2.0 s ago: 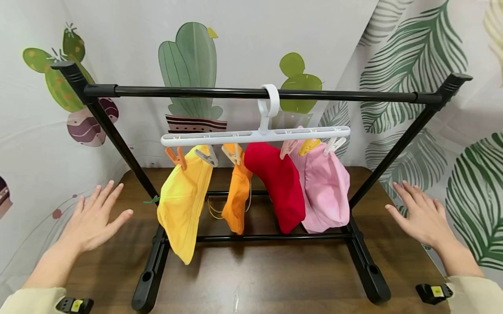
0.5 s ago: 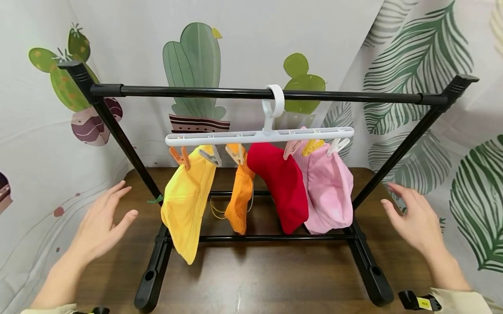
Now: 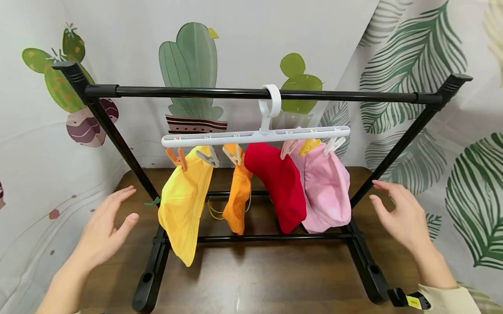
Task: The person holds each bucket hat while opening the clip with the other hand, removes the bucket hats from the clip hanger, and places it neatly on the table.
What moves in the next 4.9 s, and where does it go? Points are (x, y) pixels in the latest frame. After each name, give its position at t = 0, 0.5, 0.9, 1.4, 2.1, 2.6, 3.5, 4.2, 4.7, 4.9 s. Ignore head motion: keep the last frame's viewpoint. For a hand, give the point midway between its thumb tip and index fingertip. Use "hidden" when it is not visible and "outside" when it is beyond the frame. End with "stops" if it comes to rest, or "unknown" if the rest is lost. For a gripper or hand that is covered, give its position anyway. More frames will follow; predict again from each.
left hand: (137, 203) (145, 207) (155, 209) (162, 212) (168, 217) (170, 217) (169, 216) (169, 216) (170, 219) (170, 221)
right hand: (377, 191) (362, 190) (350, 192) (334, 192) (296, 186) (270, 186) (235, 181) (218, 181) (205, 179) (199, 177)

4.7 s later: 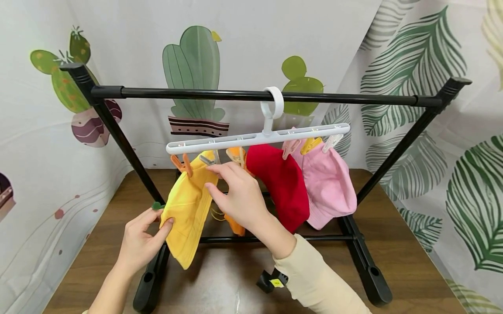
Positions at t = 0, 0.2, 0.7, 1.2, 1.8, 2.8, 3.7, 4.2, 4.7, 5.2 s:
yellow bucket hat: (187, 208) (187, 209) (187, 212) (187, 215) (191, 222) (190, 224) (184, 222) (178, 223) (176, 224) (167, 229)
left hand: (172, 219) (172, 220) (173, 223) (174, 222) (182, 222) (183, 225) (176, 219) (168, 217) (166, 217) (159, 218)
right hand: (208, 179) (202, 177) (193, 169) (186, 165) (184, 164) (184, 164) (186, 166) (189, 165) stops

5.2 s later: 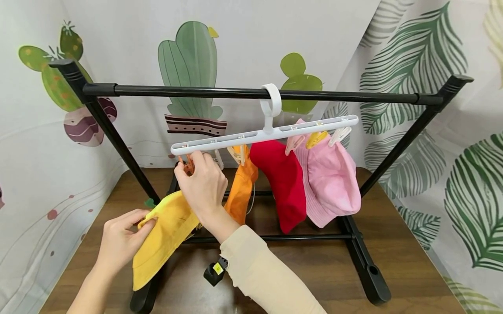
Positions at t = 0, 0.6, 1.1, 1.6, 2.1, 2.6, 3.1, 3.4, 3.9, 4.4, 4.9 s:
yellow bucket hat: (163, 230) (158, 229) (152, 228) (146, 227) (130, 228) (114, 234) (99, 243) (89, 246) (82, 244) (91, 231) (107, 218)
left hand: (156, 220) (146, 218) (142, 216) (130, 216) (109, 218) (91, 224) (74, 231) (66, 232) (57, 234) (71, 216) (87, 206)
right hand: (188, 165) (182, 164) (181, 160) (181, 157) stops

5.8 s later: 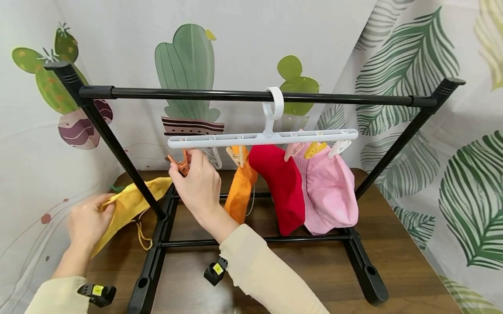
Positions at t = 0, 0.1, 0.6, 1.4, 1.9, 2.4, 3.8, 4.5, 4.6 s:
yellow bucket hat: (126, 207) (128, 205) (135, 198) (137, 196) (127, 202) (126, 200) (128, 197) stops
left hand: (112, 200) (114, 201) (120, 205) (130, 208) (134, 214) (140, 216) (149, 215) stops

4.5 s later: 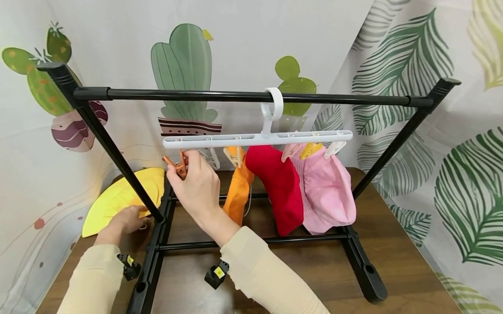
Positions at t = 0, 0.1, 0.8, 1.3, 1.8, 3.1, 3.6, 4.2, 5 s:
left hand: (148, 215) (148, 215) (146, 212) (137, 207) (132, 209) (139, 212) (142, 213) (147, 214) (161, 215)
right hand: (178, 161) (178, 161) (177, 161) (176, 161) (178, 161) (180, 162) (175, 162) (175, 163) (190, 165)

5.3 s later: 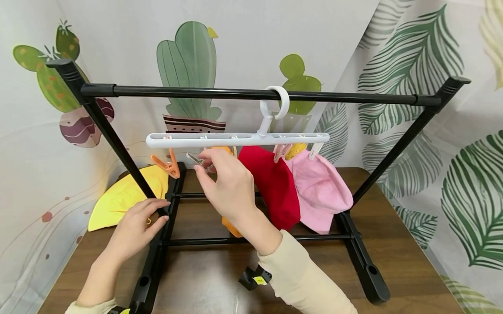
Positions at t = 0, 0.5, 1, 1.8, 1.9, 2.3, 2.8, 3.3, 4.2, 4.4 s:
orange bucket hat: (231, 227) (231, 227) (231, 227) (231, 227) (231, 227) (231, 227) (231, 227) (231, 227) (237, 195) (237, 195)
left hand: (169, 211) (176, 214) (184, 214) (204, 212) (206, 211) (215, 210) (225, 211) (235, 212) stops
right hand: (200, 162) (218, 162) (232, 162) (241, 161) (241, 161) (243, 160) (241, 159) stops

